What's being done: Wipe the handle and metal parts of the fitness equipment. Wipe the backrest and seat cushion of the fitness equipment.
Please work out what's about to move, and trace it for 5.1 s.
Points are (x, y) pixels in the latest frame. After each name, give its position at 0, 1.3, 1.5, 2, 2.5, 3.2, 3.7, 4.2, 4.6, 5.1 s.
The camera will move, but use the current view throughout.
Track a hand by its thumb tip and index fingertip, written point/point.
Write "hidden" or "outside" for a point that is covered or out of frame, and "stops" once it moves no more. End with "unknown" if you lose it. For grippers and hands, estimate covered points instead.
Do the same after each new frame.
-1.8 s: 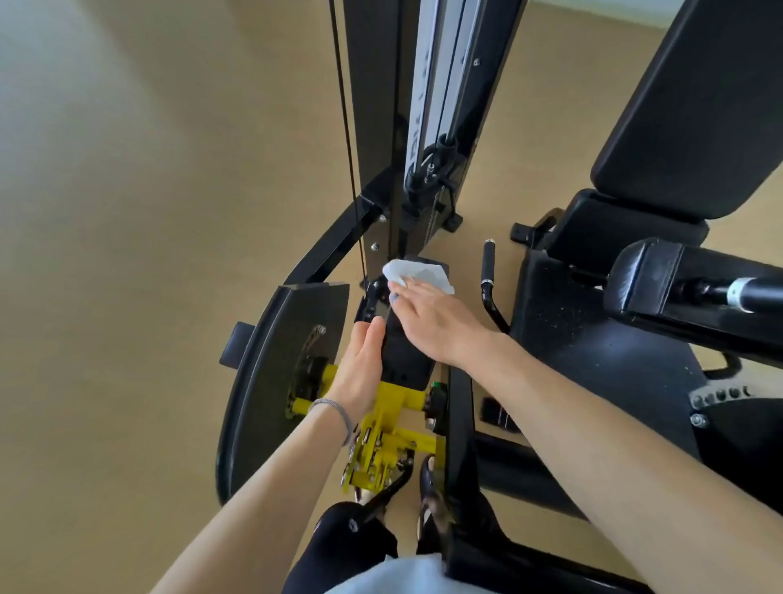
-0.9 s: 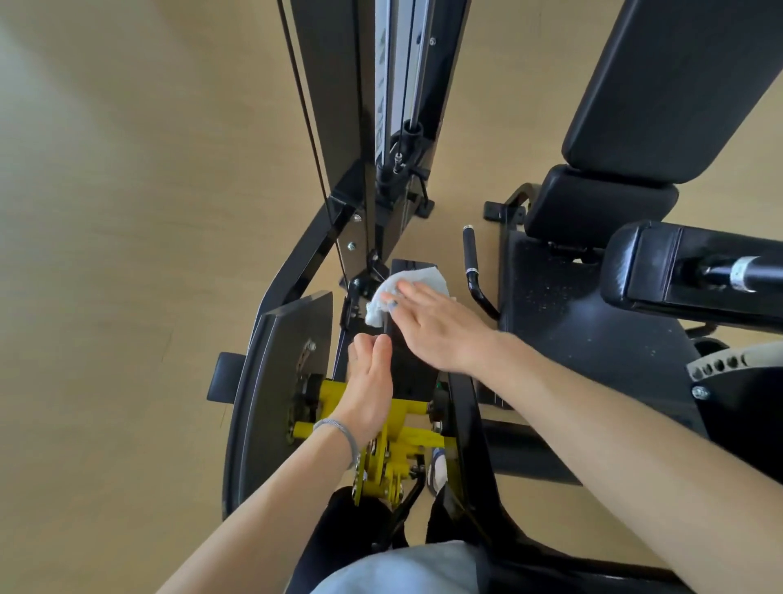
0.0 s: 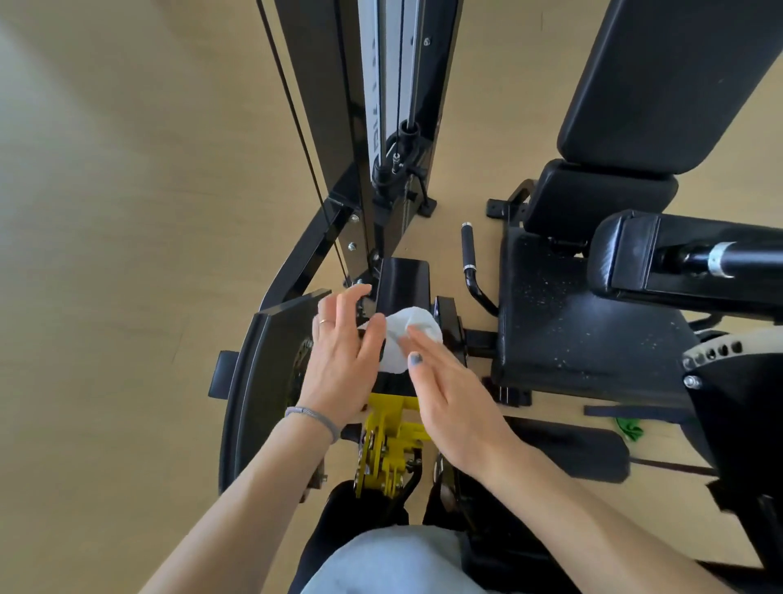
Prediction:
white wet wipe: (409, 337) (398, 380) (400, 385) (400, 328) (441, 344) outside outside outside outside outside
left hand: (381, 311)/(379, 292) (404, 406)/(408, 403) (403, 410)/(408, 406) (403, 362)/(401, 348) (448, 341)/(440, 335) outside outside outside outside outside
right hand: (411, 352)/(402, 324) (429, 369)/(404, 384) (427, 363)/(388, 383) (420, 307)/(383, 319) (471, 313)/(419, 332) outside outside outside outside outside

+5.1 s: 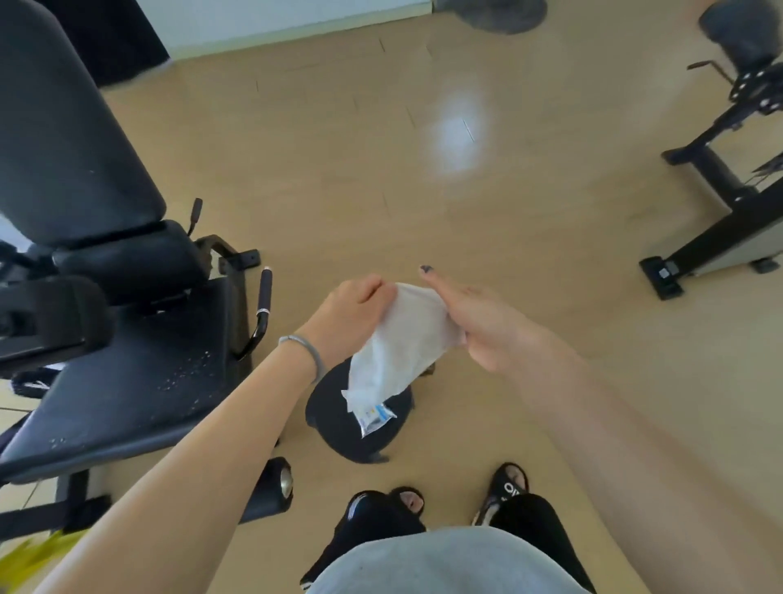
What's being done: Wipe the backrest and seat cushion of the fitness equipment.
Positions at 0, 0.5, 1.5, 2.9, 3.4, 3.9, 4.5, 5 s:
white wet wipe: (401, 343) (466, 221) (343, 45) (30, 160) outside outside outside outside
left hand: (390, 282)/(374, 311) (423, 183)/(417, 174) (318, 38)/(321, 50) outside outside outside outside outside
right hand: (419, 269)/(413, 300) (482, 154)/(468, 182) (324, 17)/(327, 41) outside/(1, 175) outside outside outside outside

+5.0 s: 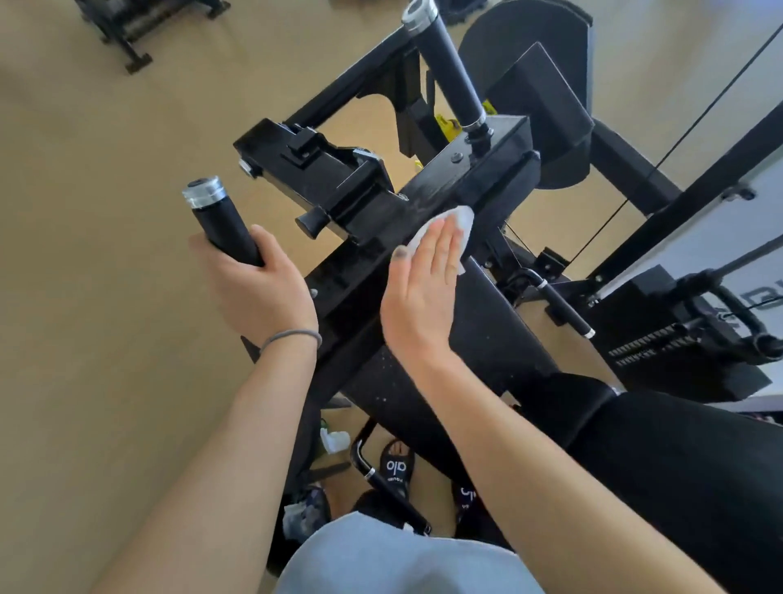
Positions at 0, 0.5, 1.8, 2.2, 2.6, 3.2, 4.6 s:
white wet wipe: (444, 235) (488, 190) (532, 146) (514, 223) (477, 230) (450, 284) (352, 345)
left hand: (242, 230)/(230, 236) (242, 233)/(229, 238) (244, 236)/(230, 240) (245, 236)/(234, 241) (246, 237)/(235, 240) (244, 239)/(237, 243) (272, 238)/(262, 243)
right hand: (409, 245)/(445, 218) (448, 196)/(486, 172) (530, 134)/(536, 143) (472, 211)/(502, 211) (434, 246)/(473, 231) (476, 241)/(436, 246) (297, 388)/(295, 380)

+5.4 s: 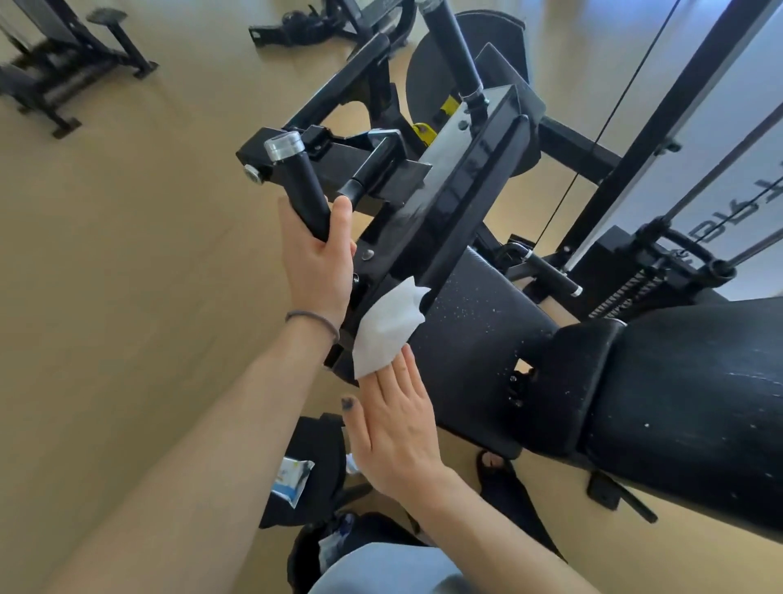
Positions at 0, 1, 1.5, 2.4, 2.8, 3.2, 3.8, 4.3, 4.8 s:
white wet wipe: (389, 326) (431, 301) (441, 298) (456, 228) (429, 306) (416, 338) (655, 337) outside outside
left hand: (339, 196)/(323, 207) (336, 195)/(322, 209) (336, 194)/(321, 205) (337, 196)/(323, 212) (336, 196)/(323, 213) (336, 195)/(319, 211) (687, 266)/(652, 269) outside outside
right hand: (350, 386)/(360, 336) (451, 268)/(404, 286) (480, 255)/(411, 276) (409, 245)/(450, 227) (436, 271)/(410, 289) (440, 297)/(393, 312) (733, 262)/(650, 285) outside outside

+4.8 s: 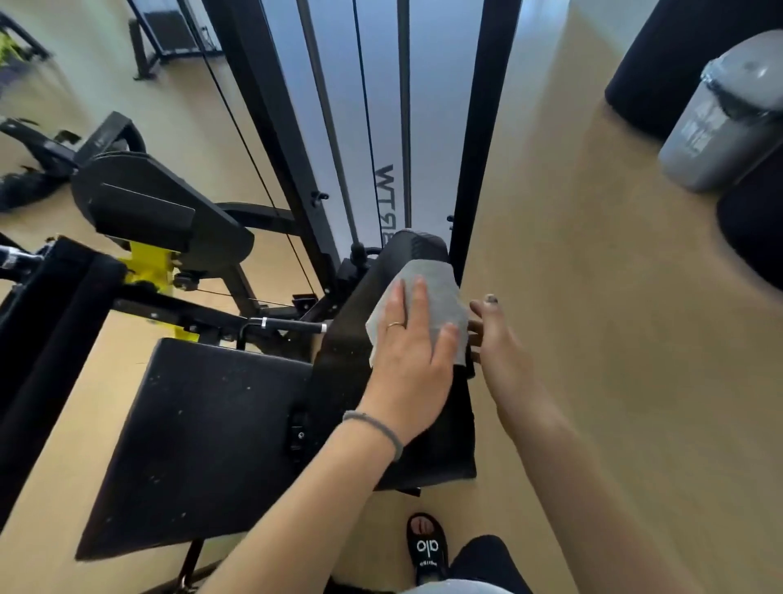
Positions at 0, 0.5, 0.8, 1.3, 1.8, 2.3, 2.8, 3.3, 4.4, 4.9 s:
white wet wipe: (418, 312) (408, 365) (407, 344) (436, 337) (430, 282) (419, 249) (416, 318) (360, 447) (327, 460) (341, 430)
left hand: (447, 319)/(416, 273) (426, 380)/(386, 335) (433, 360)/(393, 312) (442, 354)/(396, 315) (440, 303)/(402, 273) (439, 256)/(410, 230) (422, 315)/(420, 309) (366, 450)/(375, 428) (339, 462)/(349, 449) (338, 419)/(349, 424)
right hand: (487, 290)/(449, 304) (464, 284)/(435, 299) (467, 286)/(445, 294) (444, 214)/(416, 237) (429, 218)/(406, 239) (423, 216)/(404, 240) (403, 261)/(379, 247) (406, 265)/(382, 242) stops

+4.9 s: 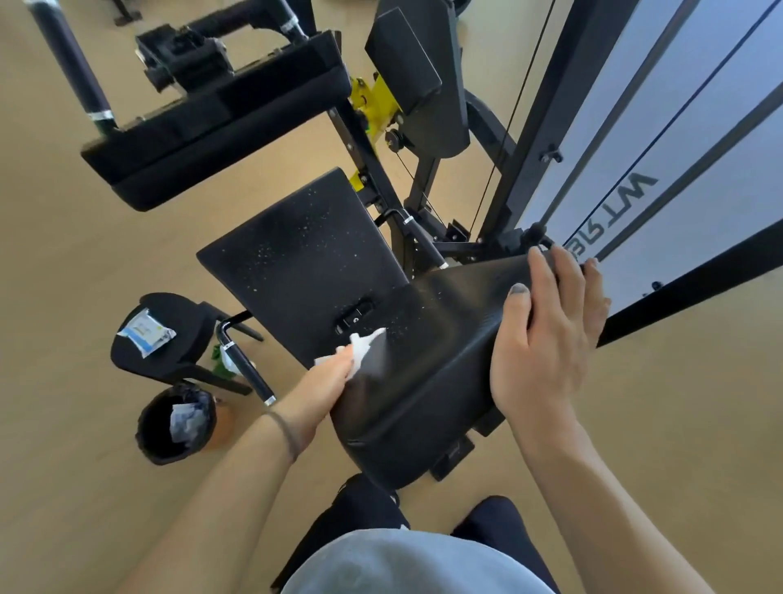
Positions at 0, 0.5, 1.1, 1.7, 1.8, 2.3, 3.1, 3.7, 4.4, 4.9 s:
white wet wipe: (356, 350) (440, 346) (519, 282) (571, 290) (551, 291) (494, 259) (369, 354) (377, 331) (371, 313) (405, 281)
left hand: (360, 341)/(367, 353) (449, 349)/(452, 380) (506, 302)/(490, 313) (568, 263)/(544, 278) (550, 271)/(523, 287) (540, 246)/(466, 251) (342, 366)/(357, 380) (344, 355)/(337, 349) (345, 368)/(333, 366) (342, 346)/(332, 383)
right hand: (529, 287)/(539, 251) (548, 264)/(508, 256) (592, 212)/(527, 229) (555, 206)/(518, 221) (535, 208)/(504, 222) (498, 229)/(463, 246) (395, 340)/(385, 360) (387, 330)/(410, 335) (374, 330)/(374, 329) (406, 291)/(411, 302)

